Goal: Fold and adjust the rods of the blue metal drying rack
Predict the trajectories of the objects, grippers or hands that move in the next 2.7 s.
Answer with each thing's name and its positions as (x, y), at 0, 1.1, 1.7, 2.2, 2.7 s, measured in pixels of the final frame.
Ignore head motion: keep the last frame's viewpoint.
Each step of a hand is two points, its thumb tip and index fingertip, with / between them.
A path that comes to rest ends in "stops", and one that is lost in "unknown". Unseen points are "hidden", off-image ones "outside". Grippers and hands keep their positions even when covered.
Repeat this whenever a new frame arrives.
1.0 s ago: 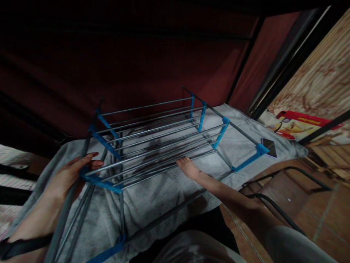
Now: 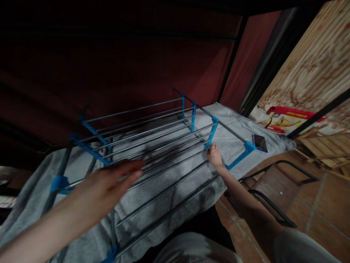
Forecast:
left hand: (134, 176)/(134, 164) (189, 157)/(191, 154) stops

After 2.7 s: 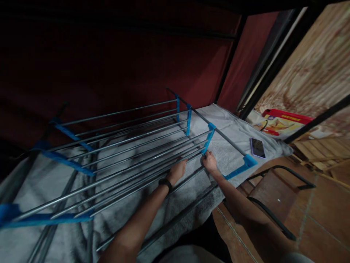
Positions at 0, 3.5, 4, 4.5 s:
blue and gray metal drying rack: (150, 161) (157, 158) (154, 155) (153, 158)
left hand: (186, 165)/(189, 161) (96, 217)/(91, 215) unknown
right hand: (202, 157)/(205, 153) (176, 171)/(172, 171) (189, 171)/(184, 167) (208, 159)/(205, 150)

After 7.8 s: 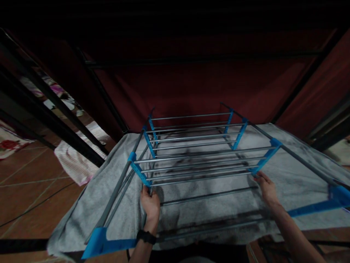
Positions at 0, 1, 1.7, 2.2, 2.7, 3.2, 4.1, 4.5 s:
gray metal rod: (208, 196) (208, 196) (208, 196) (204, 197) (204, 193) (200, 186) (199, 195) (204, 197)
right hand: (257, 178)/(255, 172) (252, 173)/(249, 168) (249, 176)/(251, 169) (218, 195)/(213, 190) (213, 194)/(212, 193) (211, 188)/(209, 187) (215, 199)/(210, 197) (214, 201)/(210, 198)

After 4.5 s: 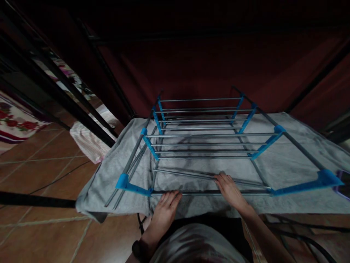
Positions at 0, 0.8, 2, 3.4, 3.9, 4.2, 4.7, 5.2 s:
gray metal rod: (208, 177) (205, 175) (217, 190) (338, 172) (332, 165) (327, 164) (319, 167) (235, 193)
left hand: (172, 203)/(182, 194) (184, 188)/(189, 182) (143, 192)/(138, 186) unknown
right hand: (216, 181)/(213, 179) (210, 177)/(208, 176) (230, 186)/(221, 180) (317, 168)/(313, 176) (312, 168)/(311, 167) (310, 164)/(307, 163) (308, 164)/(312, 157) (224, 191)/(229, 187)

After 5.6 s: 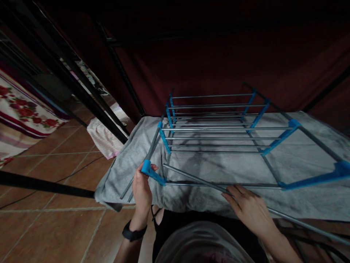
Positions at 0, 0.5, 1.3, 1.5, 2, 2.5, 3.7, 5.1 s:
gray metal rod: (243, 199) (241, 198) (220, 188) (215, 186) (211, 183) (214, 182) (231, 166) (220, 177)
left hand: (136, 174)/(147, 165) (146, 177)/(155, 172) (163, 196)/(163, 193) (182, 200)/(187, 193) (200, 183)/(205, 180) (202, 184)/(206, 180) (204, 176)/(208, 167) (205, 179)/(206, 176)
right hand: (225, 195)/(227, 195) (218, 195)/(219, 193) (214, 190)/(215, 189) (213, 189)/(215, 189) (209, 186)/(213, 186) (211, 184)/(214, 184) (233, 166)/(229, 164) (233, 179)/(230, 179)

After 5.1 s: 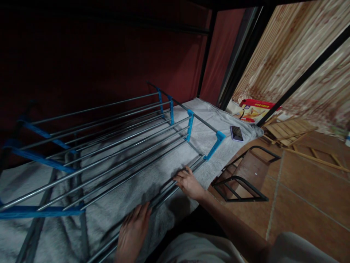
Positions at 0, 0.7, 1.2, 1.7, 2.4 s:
left hand: (148, 211)/(150, 204) (158, 203)/(161, 195) (160, 202)/(163, 193) stops
right hand: (176, 184)/(174, 184) (178, 184)/(174, 182) (180, 182)/(176, 178) (208, 169)/(205, 162) (211, 161)/(209, 152)

